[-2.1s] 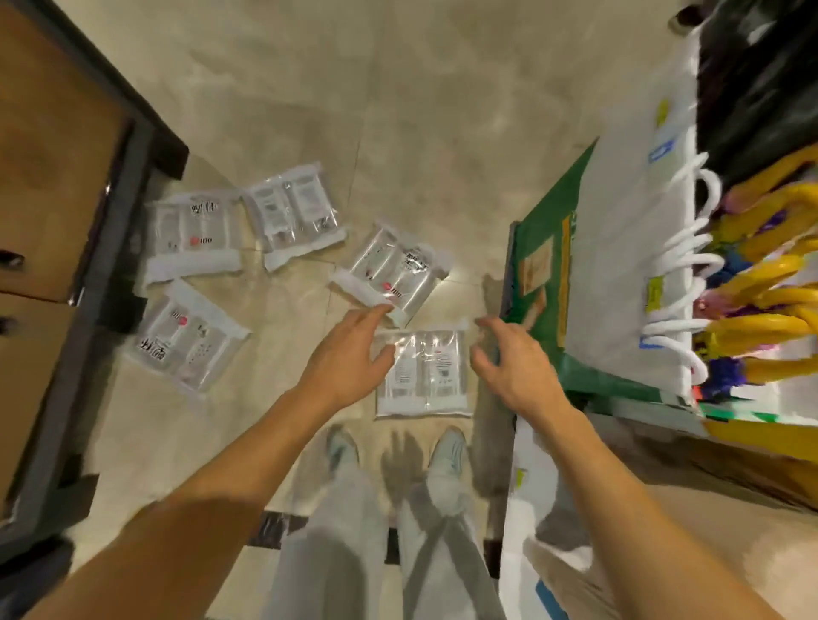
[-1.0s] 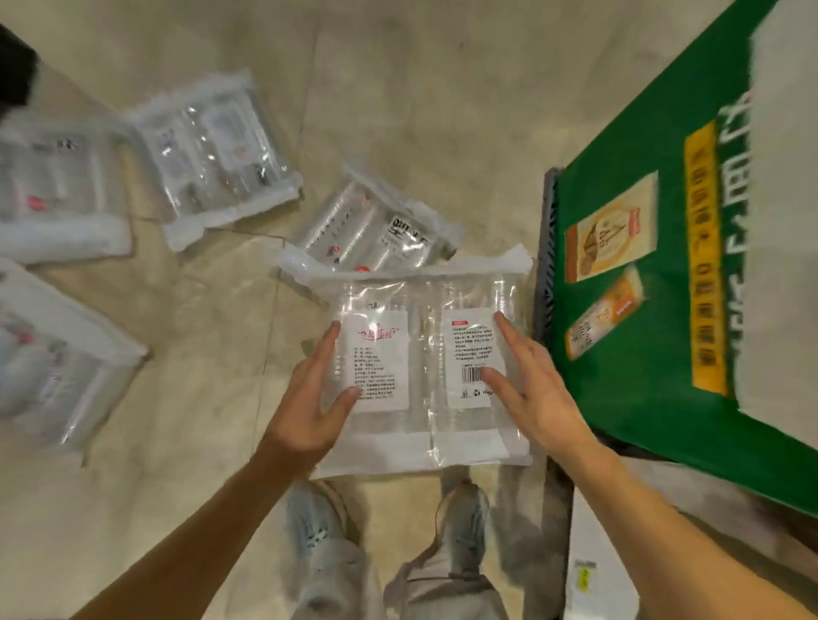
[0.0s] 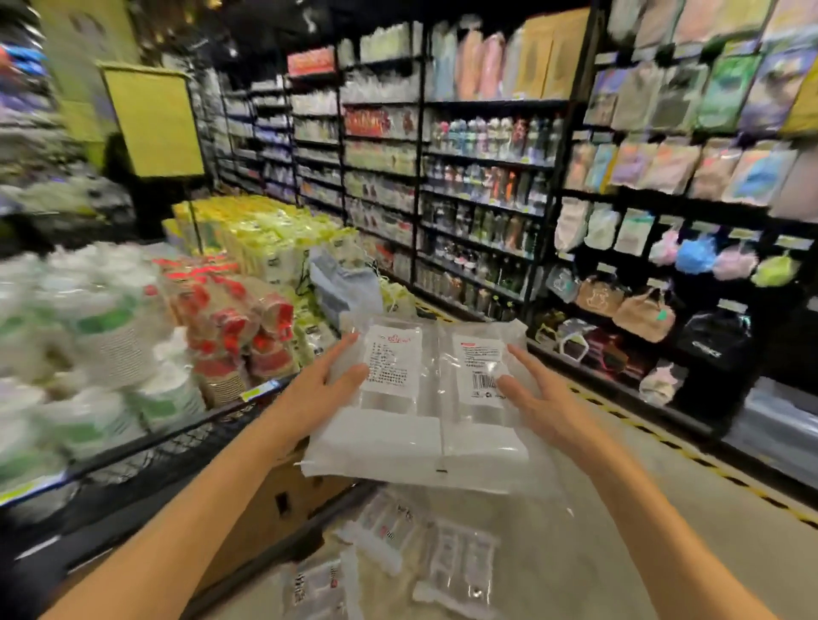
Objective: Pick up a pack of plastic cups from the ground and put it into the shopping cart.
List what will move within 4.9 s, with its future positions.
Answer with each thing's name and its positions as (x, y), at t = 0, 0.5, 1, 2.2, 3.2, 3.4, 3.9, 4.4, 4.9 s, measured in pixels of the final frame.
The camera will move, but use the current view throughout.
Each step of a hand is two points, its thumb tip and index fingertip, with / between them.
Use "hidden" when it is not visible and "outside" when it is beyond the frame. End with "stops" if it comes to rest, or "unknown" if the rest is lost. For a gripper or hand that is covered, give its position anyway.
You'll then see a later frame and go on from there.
clear pack of plastic cups: (428, 403) (185, 463) outside hidden outside outside outside hidden hidden
left hand: (372, 359)/(364, 326) (54, 447)/(32, 409) outside unknown
right hand: (499, 376)/(511, 342) (250, 381)/(256, 346) outside unknown

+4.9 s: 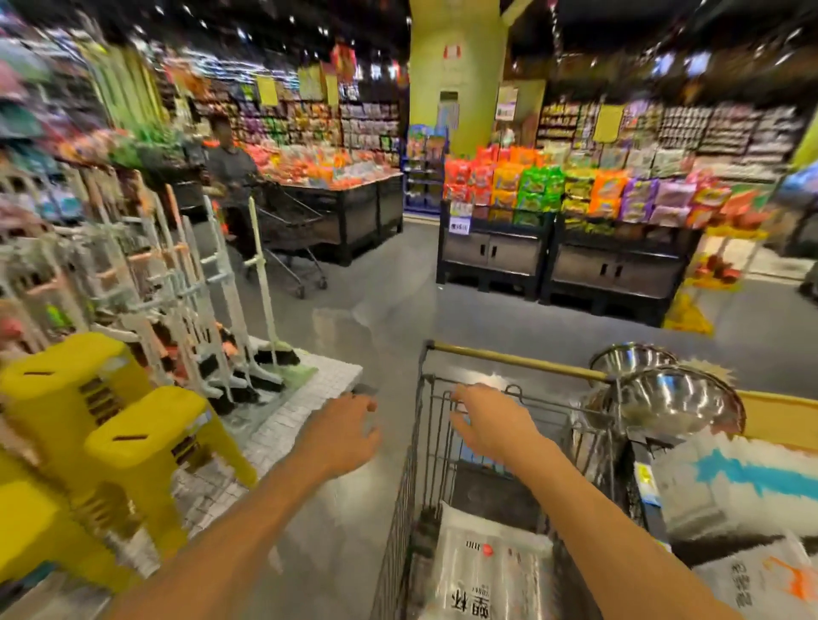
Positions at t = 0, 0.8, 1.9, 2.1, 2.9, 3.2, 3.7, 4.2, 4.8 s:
left hand: (380, 423)/(374, 407) outside unknown
right hand: (451, 409)/(452, 396) outside unknown

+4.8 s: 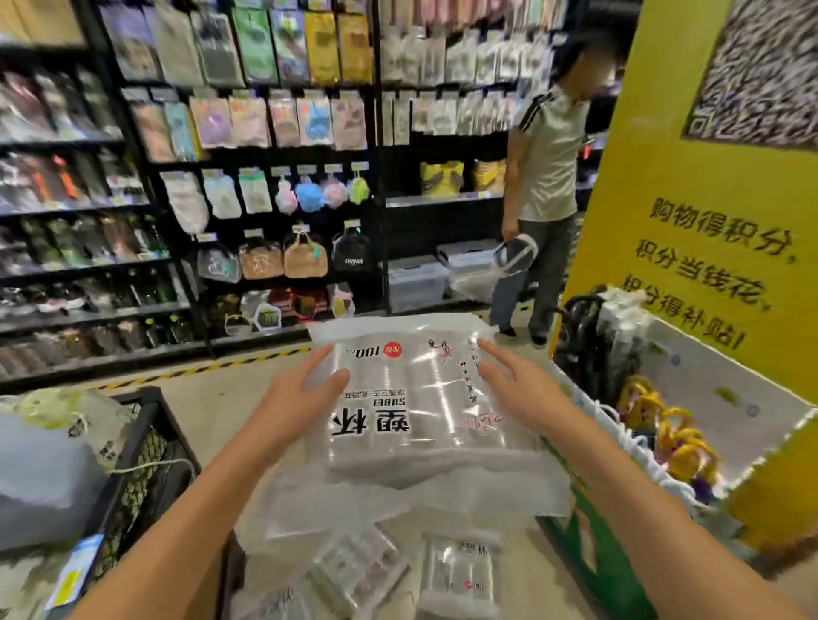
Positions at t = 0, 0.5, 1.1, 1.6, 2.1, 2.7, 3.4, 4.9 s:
clear pack of plastic cups: (412, 419) (578, 393) outside hidden hidden hidden hidden hidden
left hand: (355, 362)/(336, 332) (524, 322)/(510, 286) outside unknown
right hand: (483, 358)/(479, 335) (695, 359)/(703, 330) unknown

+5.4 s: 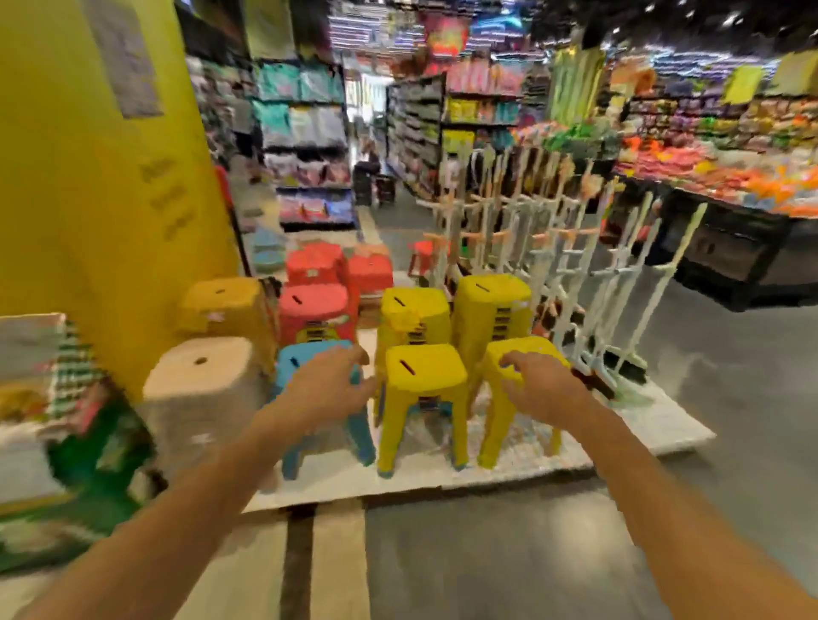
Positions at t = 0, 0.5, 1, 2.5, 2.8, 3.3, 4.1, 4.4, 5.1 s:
left hand: (380, 379)/(367, 364) outside outside outside outside outside outside outside (77, 604)/(181, 505)
right hand: (502, 379)/(501, 363) (135, 397)/(127, 386) outside outside outside outside outside outside outside

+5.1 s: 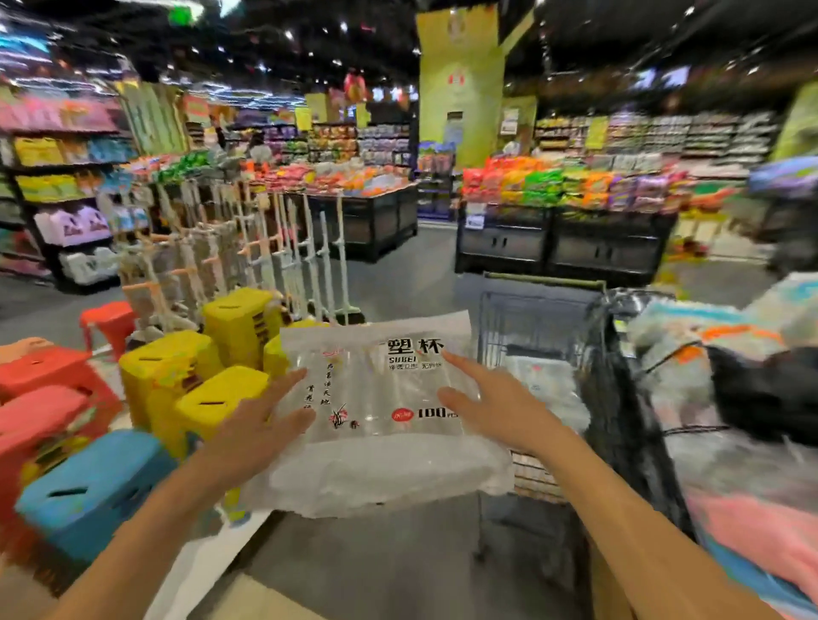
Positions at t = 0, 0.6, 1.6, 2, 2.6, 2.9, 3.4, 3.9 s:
clear pack of plastic cups: (377, 412) (504, 347) (531, 321) (546, 385) (547, 376) (541, 374) hidden hidden
left hand: (328, 404)/(318, 365) (464, 343)/(464, 321) (506, 334)/(504, 321) (523, 406)/(517, 389) (529, 381)/(523, 373) (512, 328)/(505, 320) (369, 297)/(357, 293) (138, 392)/(101, 398)
right hand: (443, 387)/(447, 348) (548, 350)/(558, 328) (563, 341)/(571, 326) (572, 412)/(574, 388) (562, 387)/(563, 376) (531, 335)/(531, 328) (394, 278)/(394, 280) (174, 350)/(159, 348)

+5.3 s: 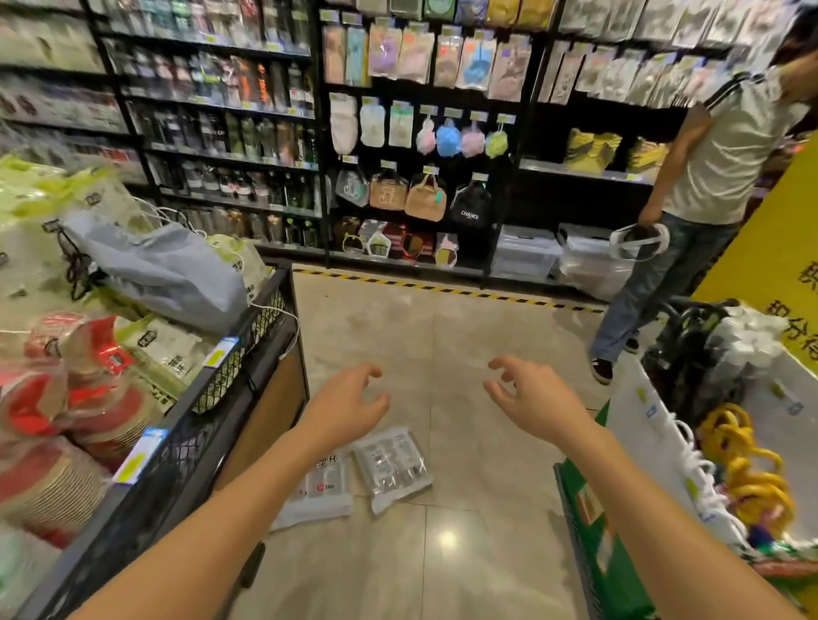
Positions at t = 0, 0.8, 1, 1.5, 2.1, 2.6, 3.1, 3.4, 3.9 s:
clear pack of plastic cups: (391, 467) (391, 467) (391, 467) (393, 463) (396, 444) (365, 256) (327, 188) (291, 231) (88, 446)
left hand: (390, 393)/(382, 370) (400, 353)/(389, 347) (387, 367)/(381, 362) (372, 443)/(363, 428) (373, 420)/(365, 403) (341, 222)/(329, 209) (310, 154)/(291, 135) (285, 192)/(255, 174) (55, 486)/outside
right hand: (485, 381)/(490, 363) (456, 335)/(454, 329) (443, 355)/(442, 347) (408, 425)/(406, 414) (411, 408)/(409, 396) (394, 215)/(391, 203) (369, 142)/(354, 133) (334, 166)/(313, 154) (149, 291)/(85, 278)

